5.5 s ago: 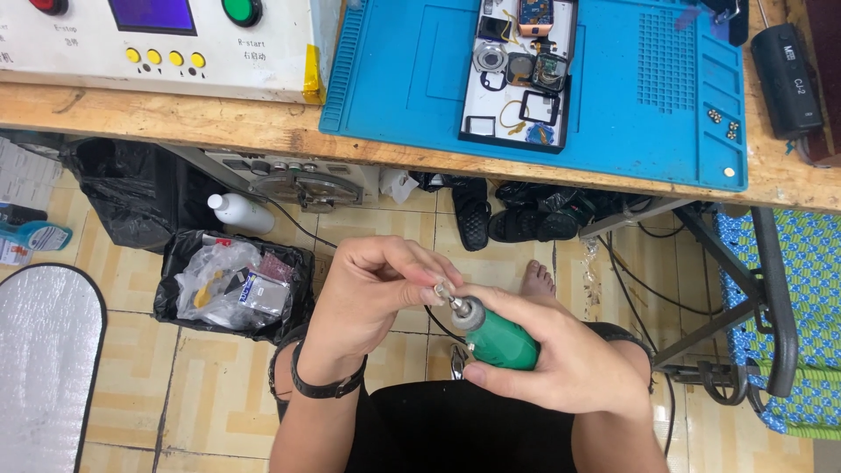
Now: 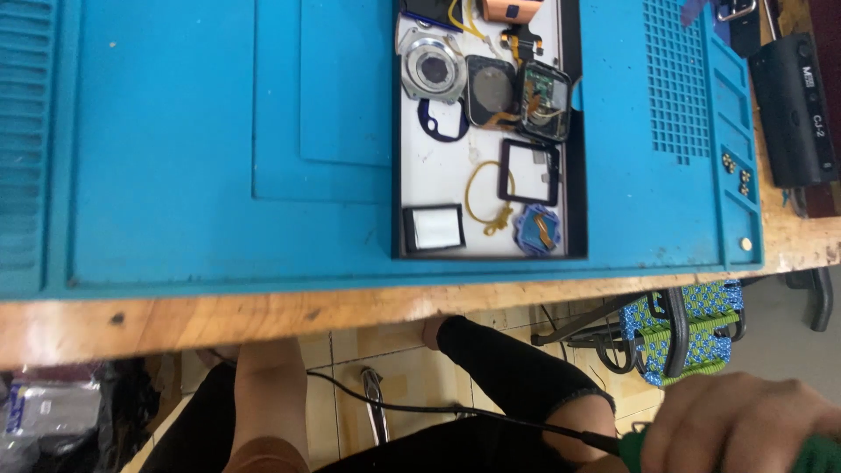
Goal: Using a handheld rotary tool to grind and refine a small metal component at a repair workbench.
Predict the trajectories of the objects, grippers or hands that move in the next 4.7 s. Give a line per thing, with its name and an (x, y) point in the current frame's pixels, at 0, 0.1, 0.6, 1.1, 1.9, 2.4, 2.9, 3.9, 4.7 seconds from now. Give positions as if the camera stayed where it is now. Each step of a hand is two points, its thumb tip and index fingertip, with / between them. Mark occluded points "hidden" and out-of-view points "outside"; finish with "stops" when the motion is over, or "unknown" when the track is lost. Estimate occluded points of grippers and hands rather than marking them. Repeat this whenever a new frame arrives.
green rotary tool: hidden (813, 462) outside outside outside outside outside outside outside
small round metal component: hidden hidden (298, 381) hidden hidden hidden hidden outside outside
left hand: (313, 249)/(313, 247) (303, 251)/(304, 250) (300, 421)/(289, 384) unknown

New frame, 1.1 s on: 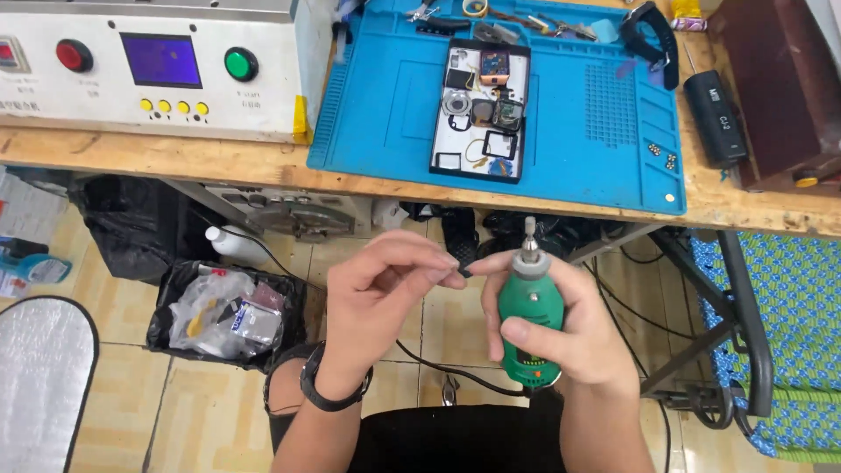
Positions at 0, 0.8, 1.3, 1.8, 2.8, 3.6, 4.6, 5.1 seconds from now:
green rotary tool: (531, 313) (494, 344) (515, 327) (507, 331) (489, 345) (473, 346) stops
small round metal component: (455, 269) (433, 297) (425, 292) (427, 286) (431, 295) (428, 292) (433, 294) (428, 286)
left hand: (444, 268)/(447, 261) (424, 300)/(423, 287) (420, 297)/(425, 295) (430, 290)/(422, 276) (426, 295)/(436, 293) (423, 295)/(430, 291) (426, 293)/(432, 292) (424, 286)/(430, 284)
right hand: (496, 323)/(474, 267) (459, 371)/(441, 314) (487, 332)/(473, 264) (474, 341)/(466, 273) (455, 369)/(448, 272) (442, 372)/(436, 278) (443, 372)/(433, 272) (441, 370)/(433, 268)

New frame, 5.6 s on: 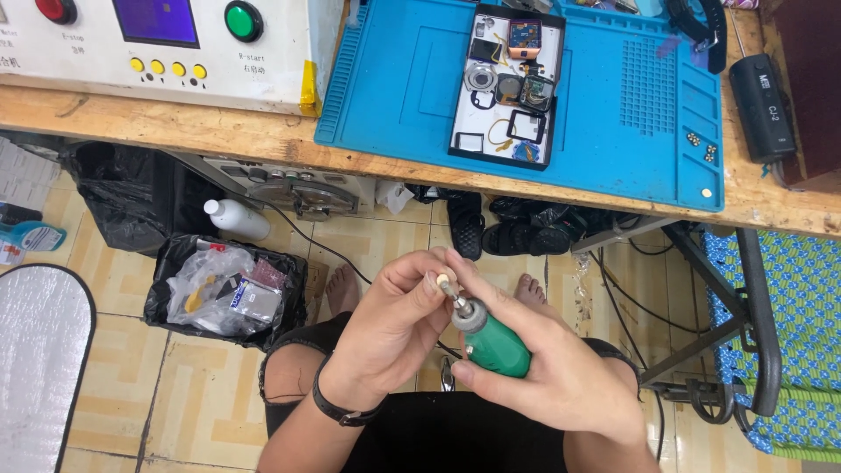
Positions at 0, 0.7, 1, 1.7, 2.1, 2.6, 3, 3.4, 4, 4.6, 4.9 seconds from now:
left hand: (441, 283)/(449, 283) (442, 279)/(448, 284) (446, 280)/(452, 278) (441, 275)/(449, 277) (439, 274)/(447, 276) (438, 275)/(446, 273) (440, 274)/(447, 274) (440, 276)/(450, 276) (436, 271)/(447, 271) (437, 270)/(446, 269) (442, 271)/(450, 263)
right hand: (456, 372)/(453, 257) (455, 367)/(454, 254) (456, 360)/(459, 246) (454, 366)/(455, 253) (453, 359)/(453, 246) (454, 358)/(454, 244) (455, 359)/(455, 247) (452, 355)/(456, 238) stops

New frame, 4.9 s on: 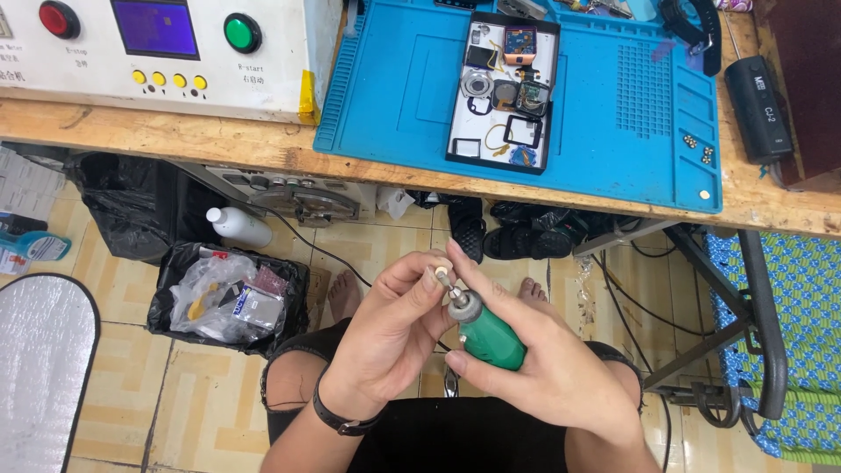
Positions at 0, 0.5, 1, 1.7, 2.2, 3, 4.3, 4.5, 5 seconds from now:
green rotary tool: (489, 338) (491, 338) (492, 335) (492, 340) (492, 344) (492, 342) (492, 340) (490, 339) (523, 336)
left hand: (438, 276)/(446, 268) (442, 281)/(446, 269) (442, 283)/(445, 271) (442, 287)/(444, 281) (441, 289)/(441, 284) (438, 288)/(440, 284) (439, 283)/(443, 281) (439, 283)/(441, 280) (434, 271)/(432, 268)
right hand: (449, 358)/(450, 244) (450, 356)/(451, 243) (452, 358)/(453, 242) (452, 362)/(452, 247) (452, 368)/(452, 251) (451, 364)/(447, 248) (450, 358)/(452, 241) (450, 360)/(452, 242) (479, 354)/(493, 227)

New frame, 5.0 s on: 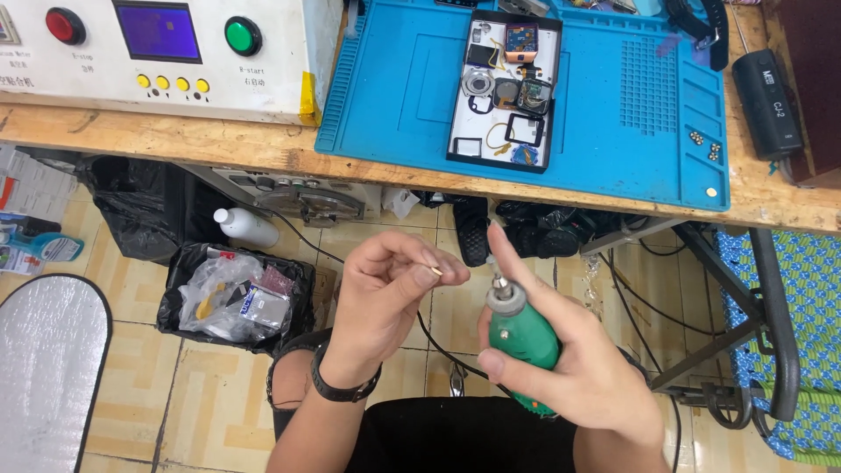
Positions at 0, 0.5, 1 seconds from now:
green rotary tool: (523, 338) (529, 318) (533, 306)
small round metal component: (436, 271) (455, 291) (477, 313)
left hand: (434, 272)/(431, 268) (437, 311)/(447, 312) (461, 316)/(476, 316)
right hand: (478, 355)/(494, 227) (488, 333)/(511, 204) (485, 322)/(514, 211)

